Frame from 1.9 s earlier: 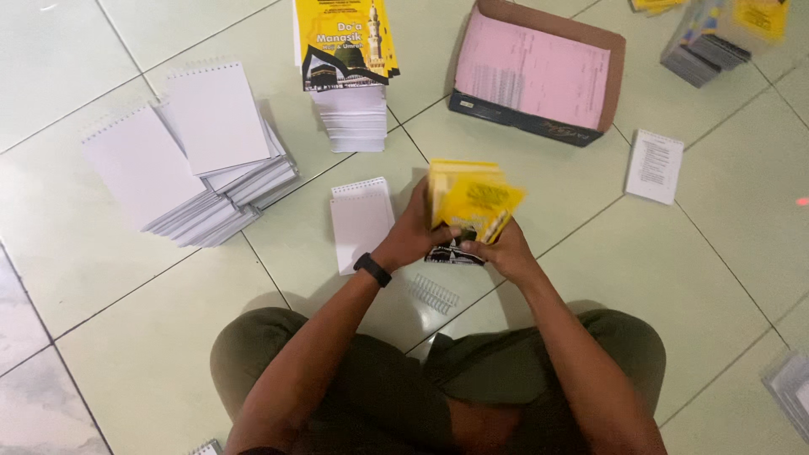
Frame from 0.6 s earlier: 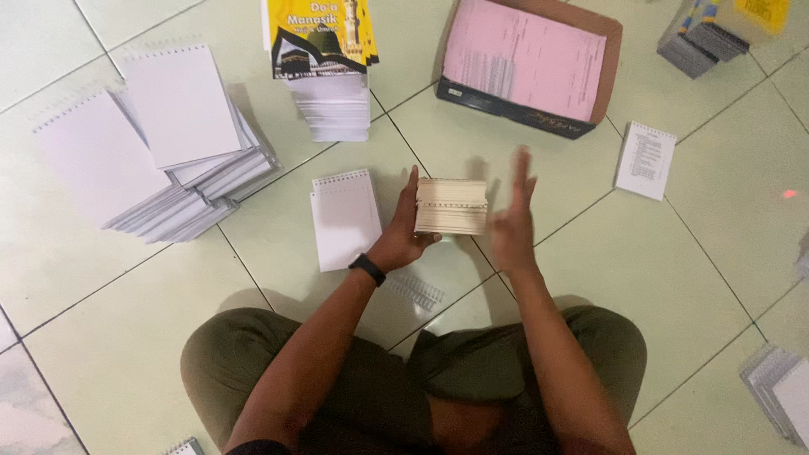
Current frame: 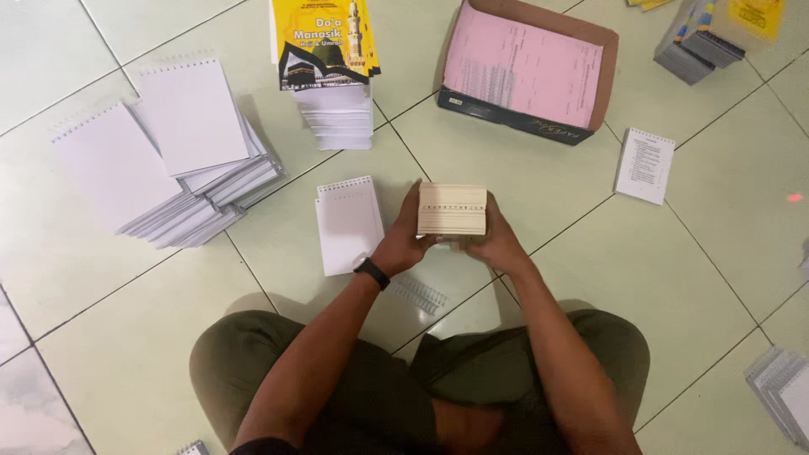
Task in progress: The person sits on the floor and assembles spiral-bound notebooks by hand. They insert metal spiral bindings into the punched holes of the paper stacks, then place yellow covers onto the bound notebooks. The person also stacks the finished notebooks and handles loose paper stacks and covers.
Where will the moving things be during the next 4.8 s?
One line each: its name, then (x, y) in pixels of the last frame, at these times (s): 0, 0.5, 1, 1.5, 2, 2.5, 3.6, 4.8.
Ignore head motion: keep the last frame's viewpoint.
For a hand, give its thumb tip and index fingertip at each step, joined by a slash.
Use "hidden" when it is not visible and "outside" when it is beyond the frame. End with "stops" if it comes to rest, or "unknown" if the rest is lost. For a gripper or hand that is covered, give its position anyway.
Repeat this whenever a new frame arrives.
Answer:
thick stack of yellow covers: (453, 210) (414, 195) (371, 222) stops
thin bunch of yellow covers: (325, 38) (325, 38) (325, 38) (325, 38) (325, 38) (311, 22) (461, 138) (437, 188)
left hand: (446, 236)/(419, 177) (385, 200)/(354, 171) (348, 185)/(330, 172) (351, 191)/(344, 188) (351, 195)/(343, 180) (353, 196)/(343, 180) (348, 173)/(342, 163) (378, 192)/(363, 158)
right hand: (450, 254)/(472, 184) (418, 189)/(430, 199) (416, 227)/(439, 227) (354, 249)/(356, 248) (359, 82)/(393, 93) (343, 55)/(360, 62) (466, 203)/(471, 200) (436, 221)/(437, 216)

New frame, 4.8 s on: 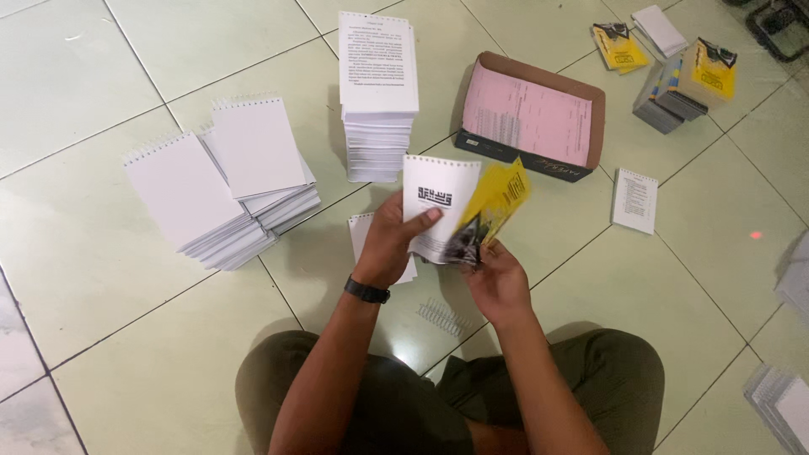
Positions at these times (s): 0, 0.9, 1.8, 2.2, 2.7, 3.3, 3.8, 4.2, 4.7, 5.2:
thin bunch of yellow covers: (487, 212) (462, 215) stops
white title sheet with black logo: (437, 206) (398, 178) (380, 61) (382, 60) (384, 68) (387, 44) hidden hidden hidden hidden
thick stack of white printed pages: (378, 71) (378, 71) (378, 71) (378, 71) (416, 81) (403, 67) (389, 67) stops
left hand: (445, 213)/(425, 185) (389, 194)/(384, 157) (359, 90)/(371, 87) (384, 79)/(366, 85) (385, 84)/(356, 86) (394, 60)/(377, 68) (391, 54)/(371, 62) (385, 50)/(357, 57) (386, 48)/(362, 57) (388, 56)/(358, 54)
right hand: (479, 243)/(480, 239) (482, 222)/(511, 214) (394, 79)/(396, 93) (390, 61)/(423, 88) (381, 129)/(428, 37) (396, 61)/(405, 81) (397, 56)/(403, 67) (393, 52)/(396, 66) (391, 51)/(398, 68) (391, 54)/(393, 74)

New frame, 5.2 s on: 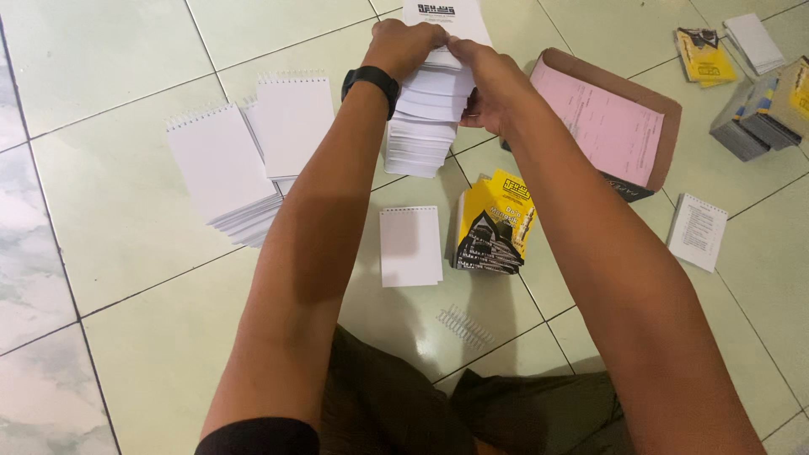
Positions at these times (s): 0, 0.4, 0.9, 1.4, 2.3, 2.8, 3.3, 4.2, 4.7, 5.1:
thick stack of white printed pages: (439, 57) (442, 60) (441, 62) (441, 54) (438, 47) (438, 43) (491, 35) (603, 259) stops
left hand: (443, 42)/(412, 38) (446, 42)/(427, 46) (450, 35)/(411, 38) (446, 30)/(398, 38) outside/(371, 41) (431, 163)/(438, 140) (440, 151)/(443, 129) (437, 159)/(438, 136) (434, 156)/(438, 136) (429, 155)/(435, 140)
right hand: (448, 40)/(447, 63) (448, 48)/(450, 72) (451, 41)/(453, 66) (456, 32)/(455, 58) (451, 32)/(442, 44) (459, 31)/(447, 52) (525, 29)/(514, 39) (608, 267)/(628, 281) (513, 243)/(543, 240) (496, 238)/(530, 234)

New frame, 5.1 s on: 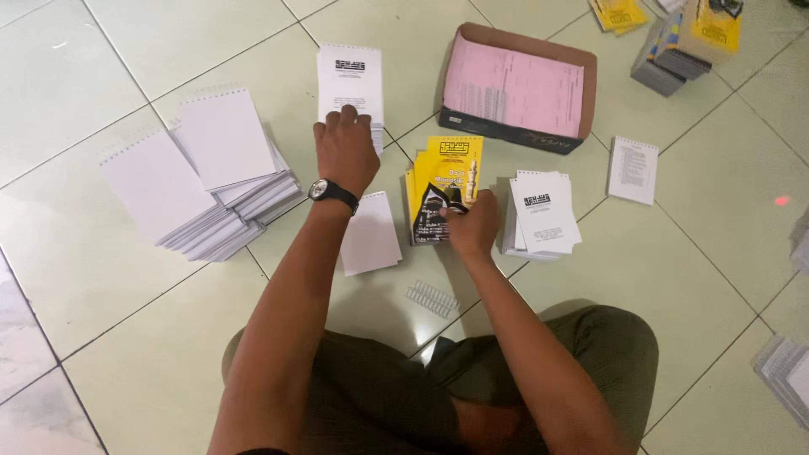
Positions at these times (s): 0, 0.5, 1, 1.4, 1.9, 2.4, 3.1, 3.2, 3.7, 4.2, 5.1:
thin bunch of yellow covers: (445, 187) (458, 92) (444, 192) (395, 111) (345, 88) (335, 71) stops
thick stack of white printed pages: (542, 215) (542, 215) (542, 215) (542, 215) (542, 215) (538, 229) (562, 219) (553, 219) (560, 218) (555, 218) (545, 213)
left hand: (360, 144)/(363, 129) (370, 123)/(365, 101) (428, 202)/(418, 168) (372, 172)/(353, 150) (361, 206)/(356, 190) (406, 220)/(413, 207) (581, 165)/(548, 146) (601, 152)/(564, 148) (647, 153)/(565, 172) (616, 137)/(568, 146) (538, 223)/(521, 217)
right hand: (442, 211)/(472, 201) (428, 130)/(479, 105) (457, 208)/(464, 189) (418, 144)/(426, 121) (367, 108)/(393, 93) (549, 248)/(572, 211) (601, 269)/(583, 283) (564, 280)/(561, 287) (592, 254)/(565, 234) (594, 270)/(586, 260) (550, 259)/(544, 227)

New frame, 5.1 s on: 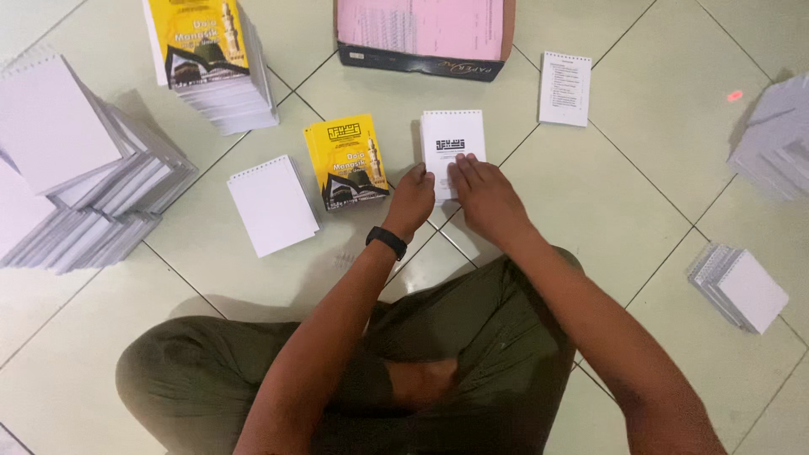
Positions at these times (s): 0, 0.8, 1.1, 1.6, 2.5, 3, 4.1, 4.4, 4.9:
left hand: (434, 170)/(429, 162) (433, 208)/(425, 181) stops
right hand: (461, 199)/(452, 169) (463, 181)/(460, 165) stops

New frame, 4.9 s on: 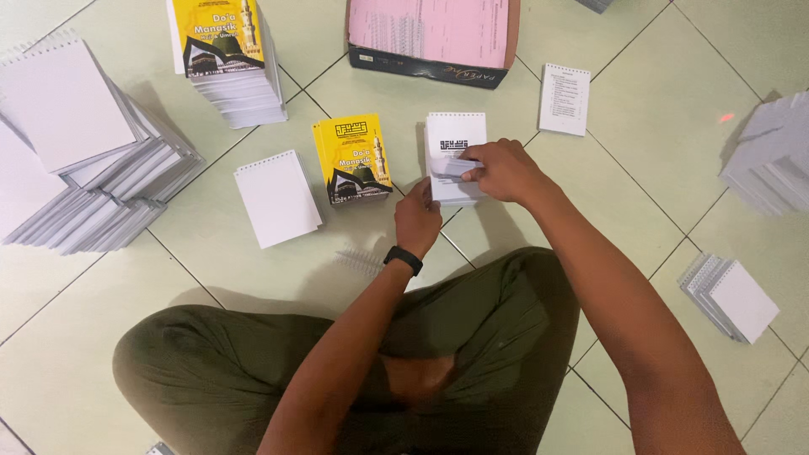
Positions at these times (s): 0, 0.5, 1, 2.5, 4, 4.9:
thin set of white printed pages: (456, 145) (456, 145) (456, 146) (456, 146) (457, 149) (526, 178)
left hand: (434, 202)/(427, 179) (433, 202)/(427, 179) (437, 202)/(436, 180) (445, 184)/(445, 180) (444, 185)/(432, 185) (452, 187)/(459, 171)
right hand: (466, 175)/(464, 163) (466, 175)/(464, 164) (465, 175)/(464, 163) (466, 174)/(465, 165) (462, 193)/(461, 171) (528, 210)/(522, 191)

